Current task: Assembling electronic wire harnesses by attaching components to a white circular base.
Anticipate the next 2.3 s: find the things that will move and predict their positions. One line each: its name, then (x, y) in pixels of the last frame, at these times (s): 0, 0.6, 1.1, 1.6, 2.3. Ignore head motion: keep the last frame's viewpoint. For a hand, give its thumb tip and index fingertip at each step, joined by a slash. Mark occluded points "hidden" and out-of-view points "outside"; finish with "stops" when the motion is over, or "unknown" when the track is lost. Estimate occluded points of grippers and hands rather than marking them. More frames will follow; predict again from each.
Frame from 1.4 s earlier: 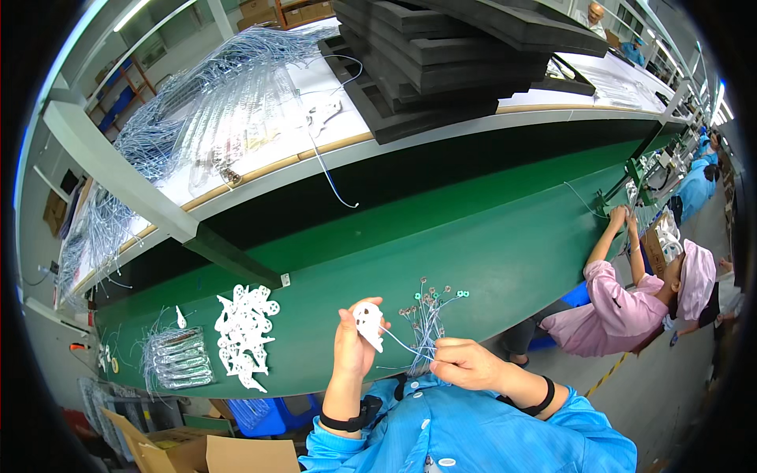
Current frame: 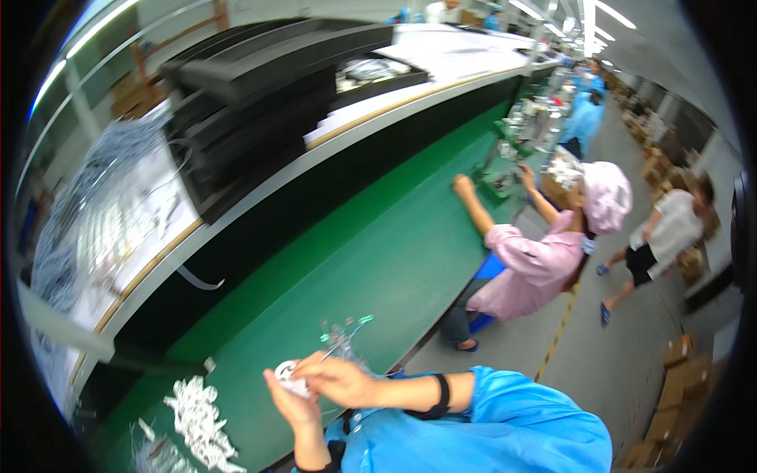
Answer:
white plastic circular base: (291, 377) (272, 397) (282, 403) (286, 405) (290, 412)
blue wire with small circuit board: hidden (301, 373) (283, 402) (278, 405) hidden
left hand: (259, 373)/(292, 366) (242, 397)/(272, 381) (255, 404)/(280, 380) (255, 406)/(288, 383) (256, 409)/(300, 403)
right hand: (312, 376)/(297, 369) (327, 358)/(313, 343) (299, 399)/(279, 397) (293, 402)/(274, 397) (298, 409)/(279, 404)

